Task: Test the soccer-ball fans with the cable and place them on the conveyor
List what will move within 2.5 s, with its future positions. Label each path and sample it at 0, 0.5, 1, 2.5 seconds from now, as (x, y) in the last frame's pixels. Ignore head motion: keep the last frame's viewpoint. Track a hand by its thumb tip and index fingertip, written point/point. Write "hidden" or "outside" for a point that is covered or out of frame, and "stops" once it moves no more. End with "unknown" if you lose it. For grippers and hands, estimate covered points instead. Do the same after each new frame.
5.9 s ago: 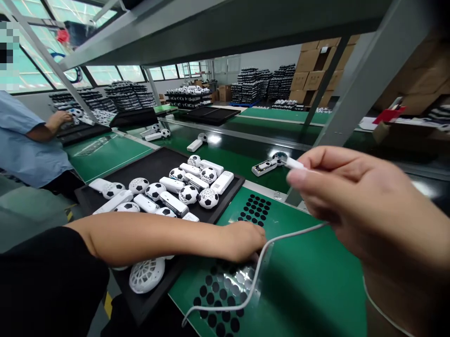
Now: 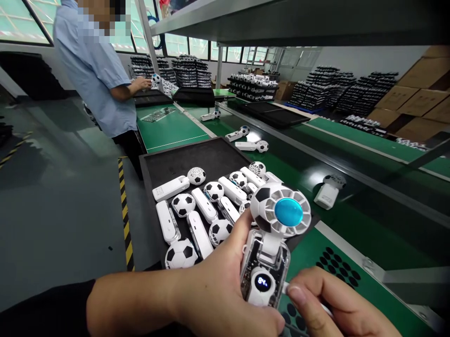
soccer-ball handheld fan: (271, 245) (321, 159) (319, 173) hidden
soccer-ball handheld fan: (328, 191) (328, 191) (339, 196) (404, 233)
left hand: outside/(261, 215) (352, 167)/(331, 146) (372, 204)/(358, 187) outside

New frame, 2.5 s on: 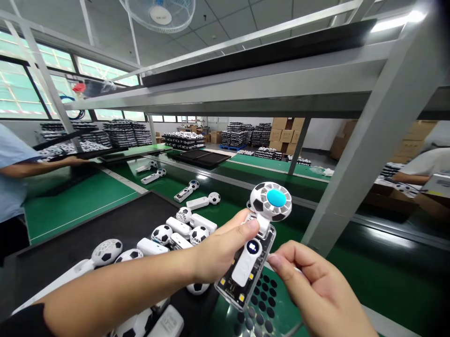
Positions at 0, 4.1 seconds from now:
white USB cable: (271, 259) (279, 252)
soccer-ball handheld fan: (203, 201) (263, 223)
left hand: (261, 218)/(265, 233) (273, 266)/(274, 230)
right hand: (266, 248)/(271, 280) (279, 251)/(276, 276)

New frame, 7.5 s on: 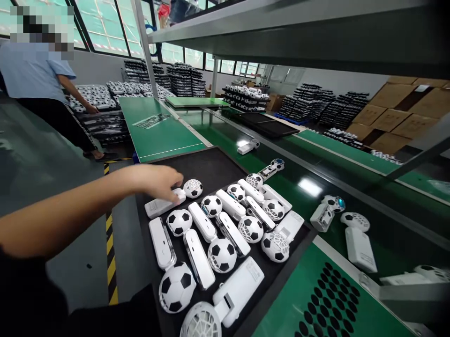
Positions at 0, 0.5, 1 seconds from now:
soccer-ball handheld fan: (174, 197) (190, 179) outside
left hand: (183, 199)/(182, 186) (188, 178)/(198, 185) outside/(330, 327)

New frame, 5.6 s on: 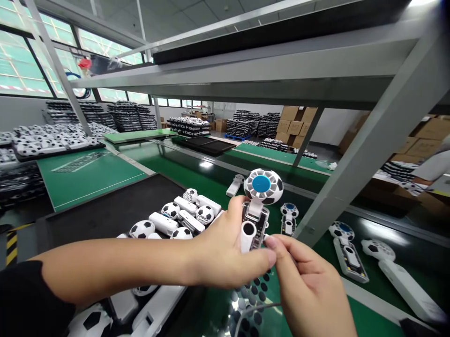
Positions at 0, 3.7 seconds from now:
soccer-ball handheld fan: (255, 215) (340, 236)
soccer-ball handheld fan: (236, 184) (261, 222)
left hand: (270, 247)/(257, 206) (254, 242)/(260, 224)
right hand: (267, 238)/(262, 256) (270, 238)/(250, 247)

